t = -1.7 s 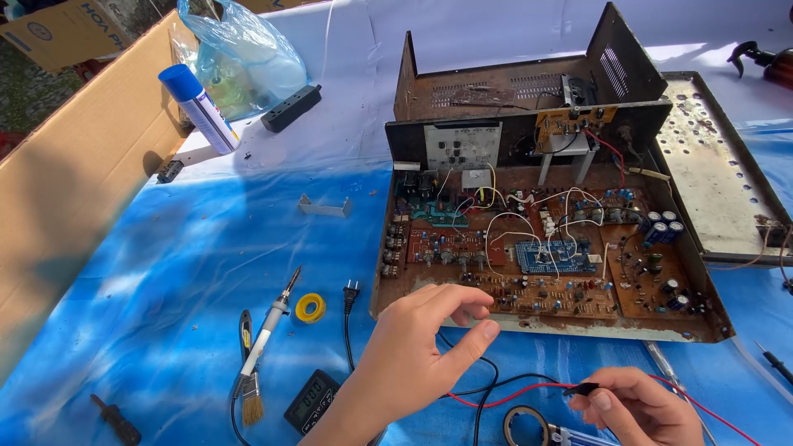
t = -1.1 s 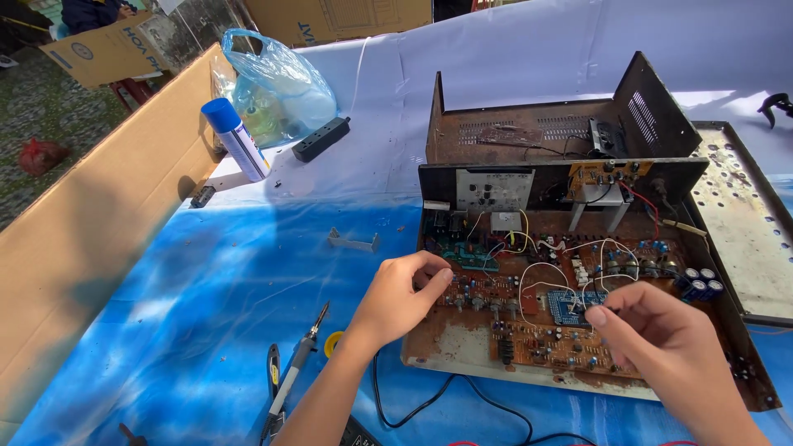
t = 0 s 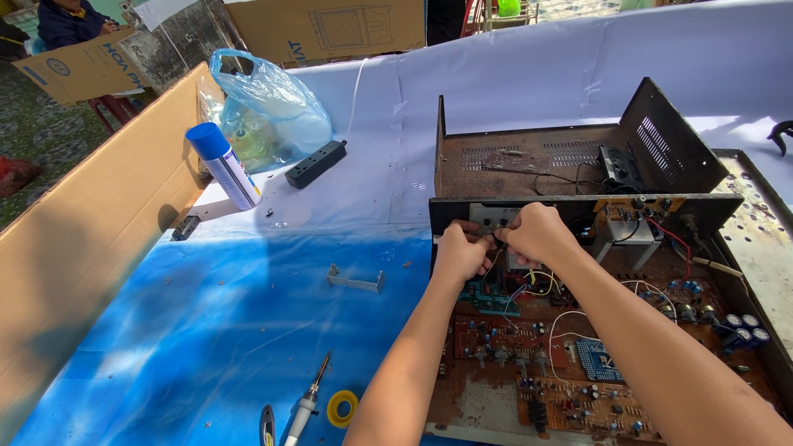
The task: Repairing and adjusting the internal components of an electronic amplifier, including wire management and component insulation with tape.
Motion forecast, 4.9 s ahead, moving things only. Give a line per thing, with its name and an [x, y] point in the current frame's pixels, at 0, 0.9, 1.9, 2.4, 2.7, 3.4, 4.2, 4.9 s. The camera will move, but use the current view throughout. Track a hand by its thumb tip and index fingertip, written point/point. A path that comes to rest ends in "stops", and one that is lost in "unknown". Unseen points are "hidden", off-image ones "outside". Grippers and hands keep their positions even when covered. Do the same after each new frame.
left hand: [489, 239]/[479, 232] [492, 243]/[481, 234] [496, 248]/[481, 235] [496, 250]/[481, 236] [498, 250]/[483, 235] [488, 248]/[481, 230] [491, 244]/[484, 233] [490, 247]/[495, 251]
right hand: [505, 233]/[510, 240] [502, 233]/[510, 250] [506, 242]/[511, 259] [508, 248]/[512, 259] [511, 245]/[513, 252] [508, 246]/[516, 249] [507, 248]/[510, 246] [504, 249]/[511, 244]

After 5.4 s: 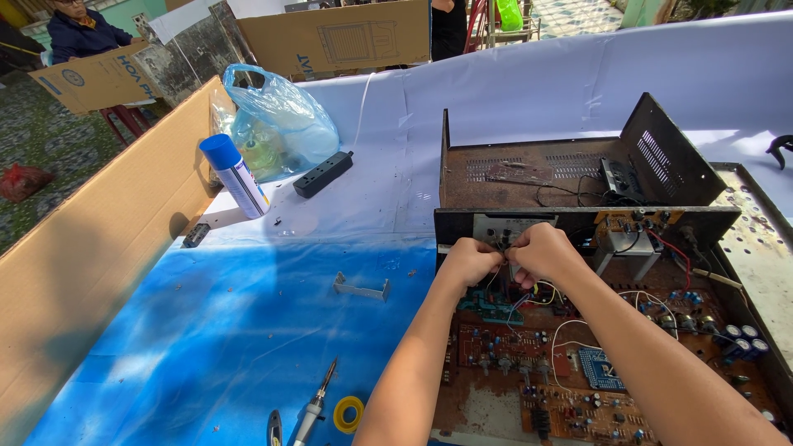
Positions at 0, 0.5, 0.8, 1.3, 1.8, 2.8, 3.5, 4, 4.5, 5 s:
left hand: [497, 261]/[500, 260] [497, 261]/[503, 258] [498, 260]/[506, 260] [497, 260]/[506, 260] [497, 254]/[503, 254] [495, 257]/[496, 249] [490, 252]/[488, 243] [489, 245]/[479, 236] [483, 250]/[481, 235] [491, 254]/[482, 238]
right hand: [512, 259]/[511, 258] [516, 259]/[514, 271] [520, 259]/[516, 276] [526, 238]/[535, 259] [517, 258]/[516, 266] [510, 259]/[508, 273] [510, 259]/[510, 271] [514, 262]/[511, 272] [511, 252]/[507, 264] [514, 258]/[508, 269]

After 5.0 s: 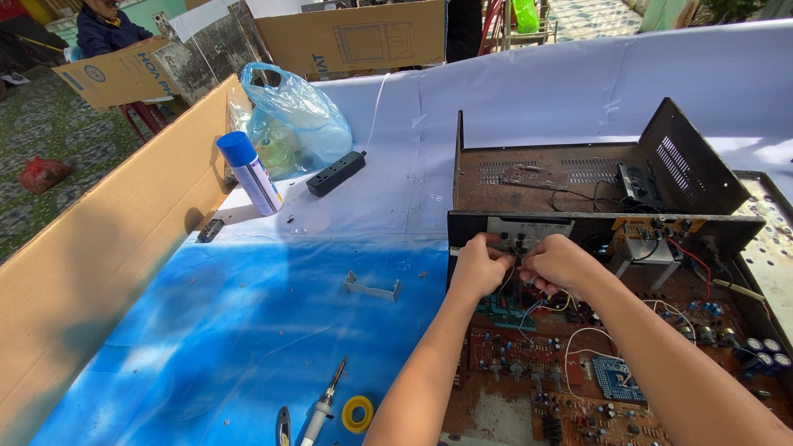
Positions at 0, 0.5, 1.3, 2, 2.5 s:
right hand: [528, 262]/[521, 272] [532, 263]/[526, 277] [529, 265]/[522, 277] [528, 265]/[523, 279] [536, 267]/[537, 280]

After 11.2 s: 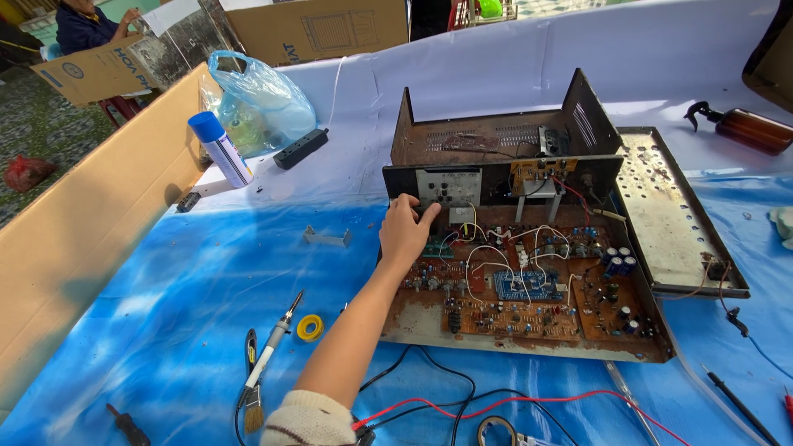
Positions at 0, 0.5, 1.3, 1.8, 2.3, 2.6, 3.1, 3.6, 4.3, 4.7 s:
black electrical tape roll: [497, 432] [497, 432] [507, 328] [485, 265] [485, 277] [488, 284] [494, 298] [501, 283] [502, 292] [506, 292]
left hand: [434, 208]/[418, 215] [463, 434]/[467, 415] [501, 373]/[509, 288] [480, 285]/[468, 262] [462, 276]/[464, 268] [460, 282]/[461, 288] [454, 289]/[455, 295] [470, 287]/[472, 284] [464, 290]/[467, 289] [473, 291]/[472, 292]

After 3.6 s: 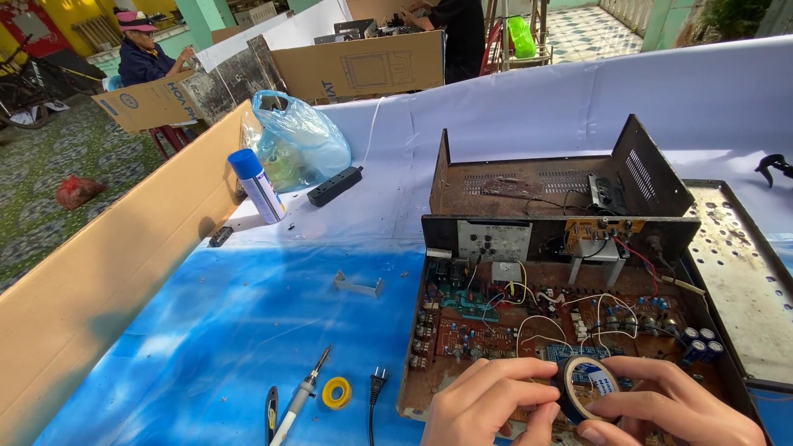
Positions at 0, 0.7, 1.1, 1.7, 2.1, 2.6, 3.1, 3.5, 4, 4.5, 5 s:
black electrical tape roll: [589, 391] [584, 396] [587, 395] [583, 403] [593, 396] [581, 403] [588, 394] [585, 408] [599, 414] [604, 418] [608, 408]
left hand: [553, 399]/[557, 396] [541, 397]/[547, 397] [552, 397]/[552, 399] [532, 392]/[546, 394] [563, 396]/[562, 393] [541, 400]/[540, 400] [560, 391]/[561, 376] [547, 388]/[553, 390] [538, 380]/[548, 388] [537, 382]/[555, 392] [573, 405]/[555, 392]
right hand: [584, 427]/[579, 416] outside/[580, 421] outside/[584, 420] outside/[584, 432] [598, 442]/[583, 416] [581, 403]/[556, 412] [584, 430]/[583, 422] [593, 438]/[586, 427] [624, 426]/[610, 430] [627, 410]/[619, 424] [596, 424]/[608, 414]

